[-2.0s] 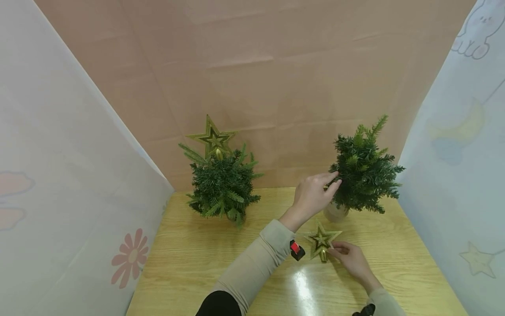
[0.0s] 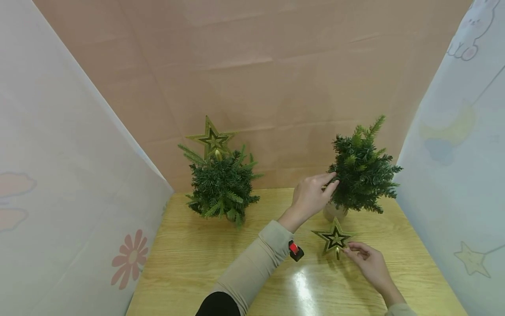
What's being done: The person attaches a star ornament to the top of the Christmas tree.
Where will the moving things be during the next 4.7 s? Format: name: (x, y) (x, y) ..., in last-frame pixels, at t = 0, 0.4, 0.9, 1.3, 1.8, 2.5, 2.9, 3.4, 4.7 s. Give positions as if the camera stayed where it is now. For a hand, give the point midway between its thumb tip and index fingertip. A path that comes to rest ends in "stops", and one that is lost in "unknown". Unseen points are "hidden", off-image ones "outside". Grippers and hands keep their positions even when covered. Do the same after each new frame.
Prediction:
gold star tree topper: (335, 239) (339, 238) (347, 234) (352, 231) (357, 225) (364, 215) (370, 209) (378, 200) (394, 170)
right hand: (351, 250) (356, 249) (363, 246) (368, 244) (375, 239) (382, 230) (386, 224) (392, 215) (409, 188)

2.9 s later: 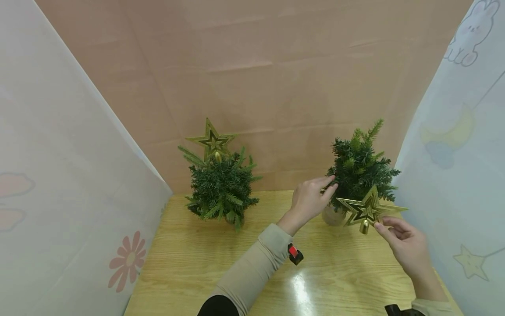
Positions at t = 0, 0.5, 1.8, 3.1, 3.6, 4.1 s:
gold star tree topper: (368, 212) (376, 202) (393, 173) (410, 135) (411, 119) (410, 106)
right hand: (384, 227) (390, 218) (407, 191) (425, 153) (425, 136) (425, 122)

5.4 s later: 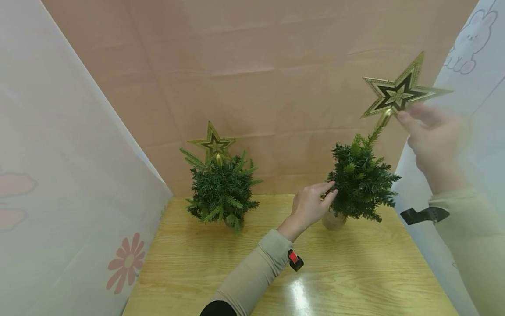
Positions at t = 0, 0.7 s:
gold star tree topper: (398, 95) (389, 106)
right hand: (411, 108) (404, 116)

